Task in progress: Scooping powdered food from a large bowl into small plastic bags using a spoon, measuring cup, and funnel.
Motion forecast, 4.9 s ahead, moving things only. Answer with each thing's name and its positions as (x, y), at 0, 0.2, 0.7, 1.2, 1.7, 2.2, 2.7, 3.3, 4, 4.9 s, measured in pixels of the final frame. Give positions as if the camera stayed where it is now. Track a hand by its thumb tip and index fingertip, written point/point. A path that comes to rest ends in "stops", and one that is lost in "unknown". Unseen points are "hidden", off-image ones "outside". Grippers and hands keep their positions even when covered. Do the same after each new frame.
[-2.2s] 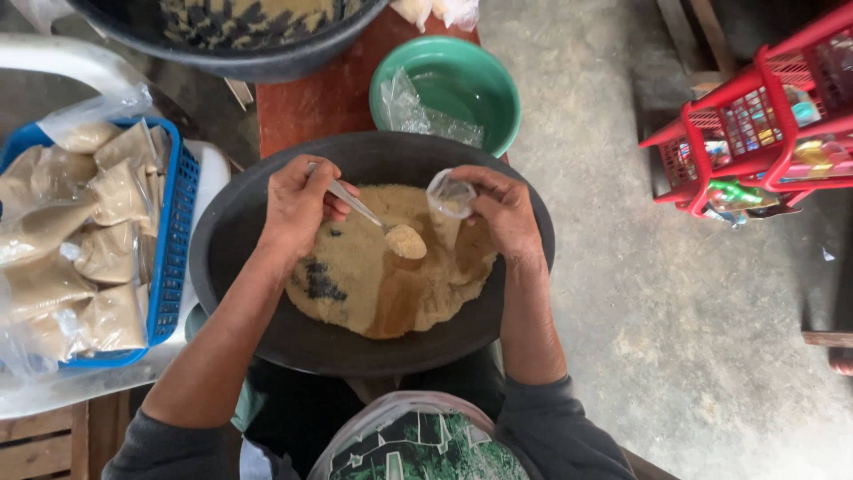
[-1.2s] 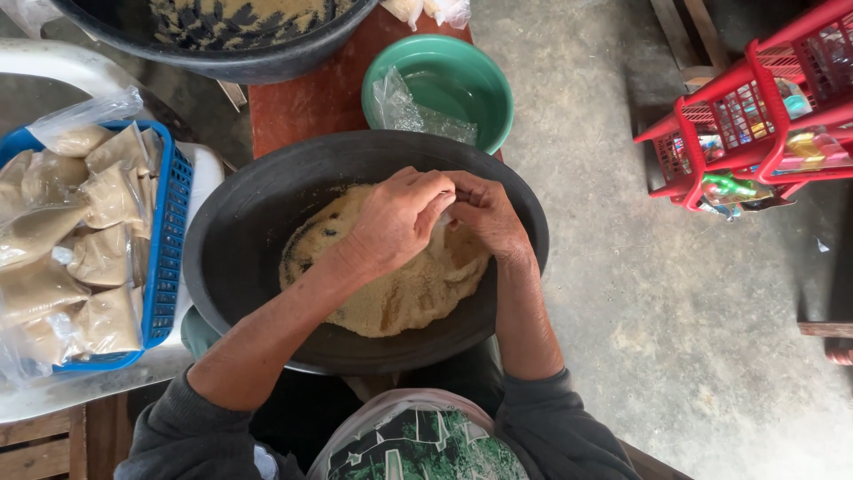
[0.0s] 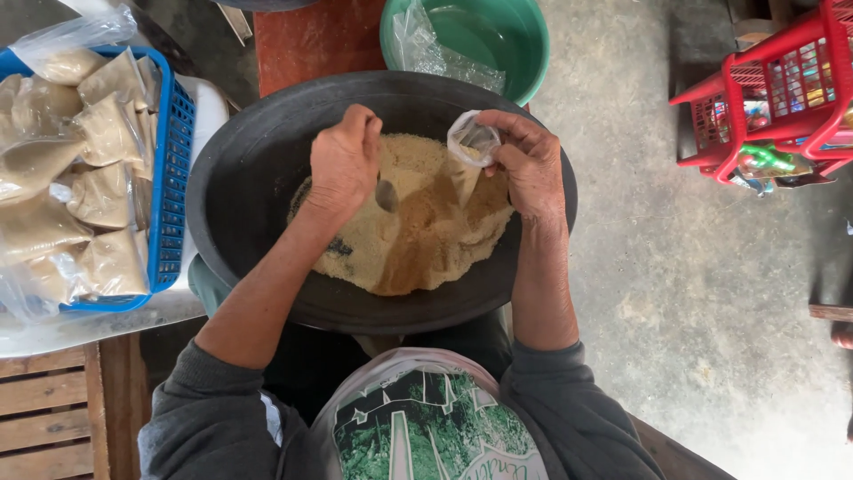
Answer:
metal spoon: (381, 184) (373, 163) (390, 186) (382, 184) (408, 111) (476, 151) (391, 114) (387, 189) (396, 164) (385, 172)
small clear plastic bag with rolled rim: (468, 155) (468, 154) (467, 155) (465, 158) (462, 170) (468, 176) (468, 154) (465, 158) (467, 156) (457, 161)
left hand: (375, 122)/(370, 128) (355, 113)/(353, 127) (375, 151)/(379, 163) (339, 126)/(349, 139) (350, 32)/(363, 53) (489, 116)/(479, 124) (344, 57)/(351, 62) (382, 132)/(375, 143) (368, 117)/(371, 131) (363, 130)/(371, 140)
right hand: (496, 154)/(484, 117) (495, 153)/(483, 117) (495, 155)/(483, 119) (493, 159)/(478, 119) (484, 163)/(466, 125) (481, 160)/(469, 127) (491, 153)/(476, 122) stops

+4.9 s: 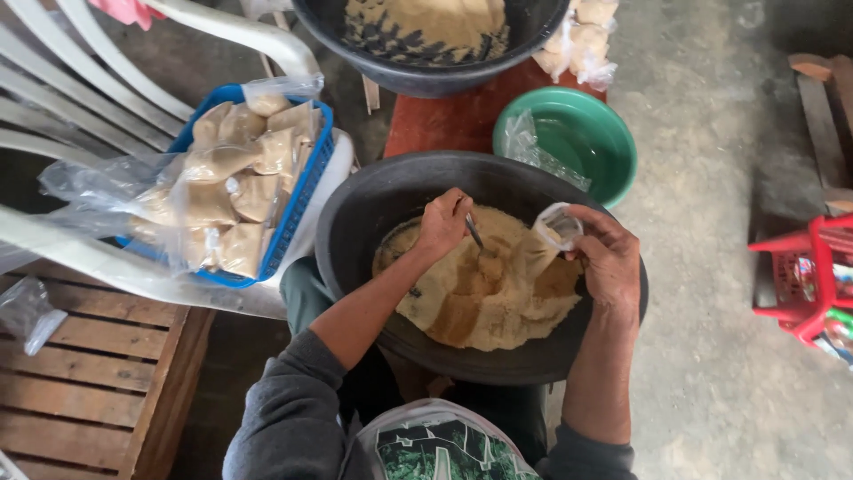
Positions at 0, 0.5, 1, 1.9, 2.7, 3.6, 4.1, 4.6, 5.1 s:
metal spoon: (476, 236) (476, 249) (482, 243) (475, 231) (490, 212) (522, 202) (545, 194) (505, 248) (503, 241)
small clear plastic bag with rolled rim: (548, 240) (547, 240) (549, 241) (545, 240) (546, 242) (557, 252) (566, 239) (576, 235) (574, 238)
left hand: (469, 199)/(472, 208) (476, 217)/(476, 216) (467, 197)/(472, 207) (451, 180)/(462, 197) (444, 158)/(461, 175) (588, 213)/(580, 214) (516, 165)/(524, 175) (503, 214)/(500, 225) (485, 203)/(488, 217)
right hand: (577, 245)/(574, 212) (573, 241)/(571, 209) (574, 242)/(572, 207) (572, 244)/(570, 211) (572, 241)/(567, 209) (569, 245)/(565, 213) (590, 241)/(588, 209) (600, 241)/(603, 210) (598, 242)/(602, 207)

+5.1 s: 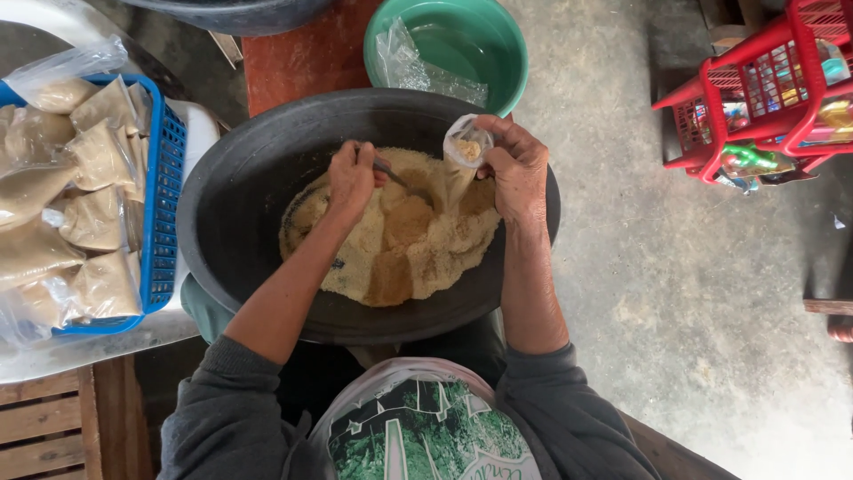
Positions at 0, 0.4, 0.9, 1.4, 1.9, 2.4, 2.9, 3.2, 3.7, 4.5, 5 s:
metal spoon: (400, 181) (387, 191) (370, 171) (410, 138) (382, 161) (361, 178) (376, 162) (386, 189) (358, 205) (386, 197) (373, 195)
small clear plastic bag with rolled rim: (462, 160) (461, 160) (449, 174) (442, 183) (448, 183) (453, 163) stops
left hand: (366, 146)/(376, 160) (362, 157)/(371, 169) (312, 115)/(326, 129) (377, 72)/(386, 95) (451, 137)/(453, 145) (349, 139)/(346, 147) (363, 137)/(366, 149) (372, 149)/(375, 164) (350, 154)/(347, 165) (364, 160)/(372, 175) (329, 147)/(340, 161)
right hand: (488, 157)/(481, 117) (487, 157)/(478, 119) (471, 171)/(454, 132) (461, 181)/(446, 145) (464, 173)/(453, 137) (476, 165)/(466, 128) stops

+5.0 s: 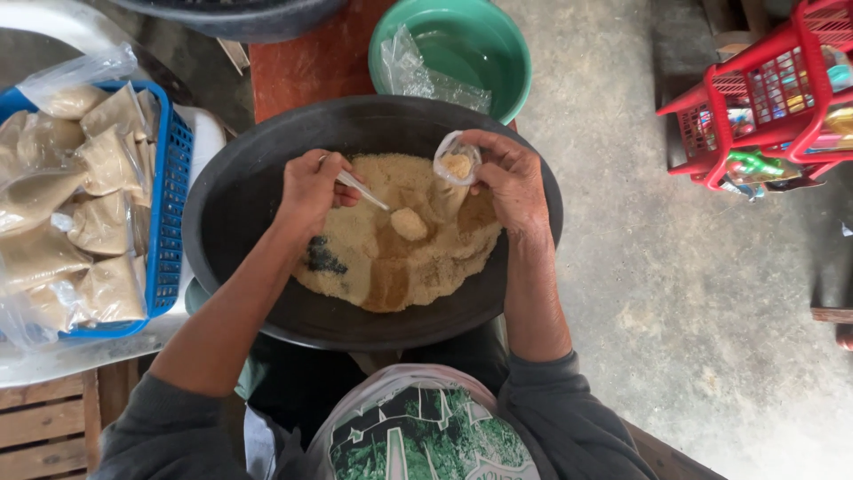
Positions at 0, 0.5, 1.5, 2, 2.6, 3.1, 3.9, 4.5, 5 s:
metal spoon: (377, 201) (397, 137) (382, 135) (389, 225) (370, 208) (397, 219) (380, 208) (400, 201) (383, 170)
small clear plastic bag with rolled rim: (453, 175) (449, 192) (451, 183) (450, 180) (451, 182) (452, 179) (451, 179) (453, 179) (458, 174)
left hand: (334, 154)/(346, 168) (338, 74)/(350, 91) (340, 97)/(354, 110) (372, 181)/(376, 189) (356, 167)/(355, 175) (384, 176)/(385, 188) (379, 170)/(369, 174) (392, 164)/(383, 164) (366, 144)/(361, 152)
right hand: (478, 175)/(468, 138) (467, 181)/(449, 143) (472, 175)/(459, 142) (476, 176)/(466, 140) stops

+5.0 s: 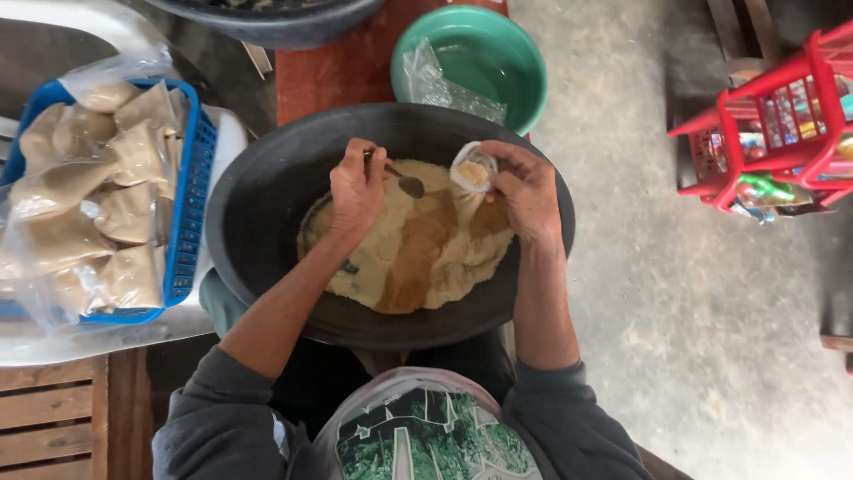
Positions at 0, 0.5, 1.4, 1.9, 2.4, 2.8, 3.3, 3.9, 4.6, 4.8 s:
metal spoon: (397, 175) (400, 171) (386, 204) (420, 149) (448, 166) (473, 182) (380, 161) (393, 204) (387, 215) (384, 200)
small clear plastic bag with rolled rim: (471, 181) (469, 184) (465, 189) (458, 206) (468, 224) (468, 203) (467, 188) stops
left hand: (382, 149)/(377, 156) (369, 141)/(373, 148) (351, 158)/(355, 169) (383, 84)/(389, 98) (496, 181)/(481, 185) (477, 171)/(467, 171) (348, 113)/(341, 115) (383, 164)/(381, 173) (358, 174)/(358, 179) (344, 149)/(346, 157)
right hand: (493, 180)/(484, 149) (493, 183)/(482, 150) (486, 188)/(473, 150) (478, 200)/(464, 164) (471, 193)/(466, 163) (480, 191)/(471, 157) stops

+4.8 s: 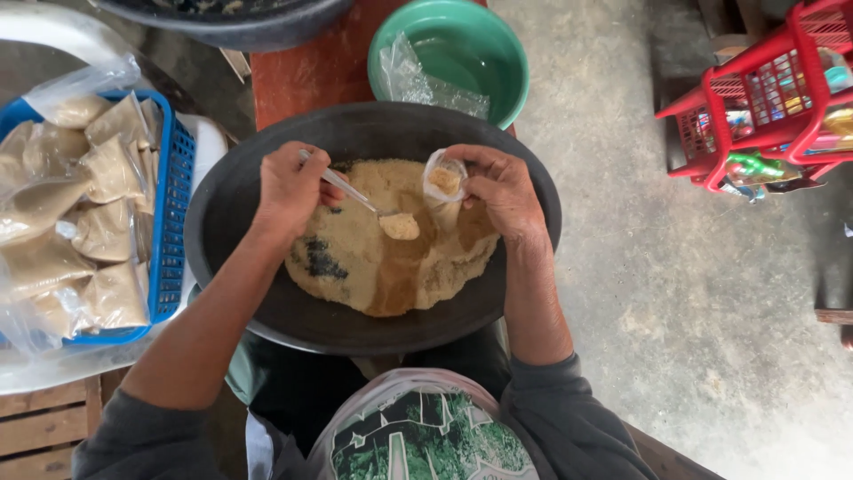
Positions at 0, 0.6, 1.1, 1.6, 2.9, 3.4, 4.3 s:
metal spoon: (365, 201) (436, 163) (444, 168) (362, 162) hidden (363, 201) (408, 162)
small clear plastic bag with rolled rim: (444, 189) (445, 195) (451, 186) (463, 169) (472, 164) stops
left hand: (321, 152)/(324, 160) (435, 120)/(429, 121) (438, 157)/(441, 157) (334, 134)/(334, 140) (361, 200)/(353, 202) (359, 153)/(353, 161) (411, 124)/(403, 126)
right hand: (464, 186)/(450, 149) (461, 188)/(447, 155) (464, 184)/(454, 145) (483, 169)/(477, 137) (496, 164)/(498, 128) stops

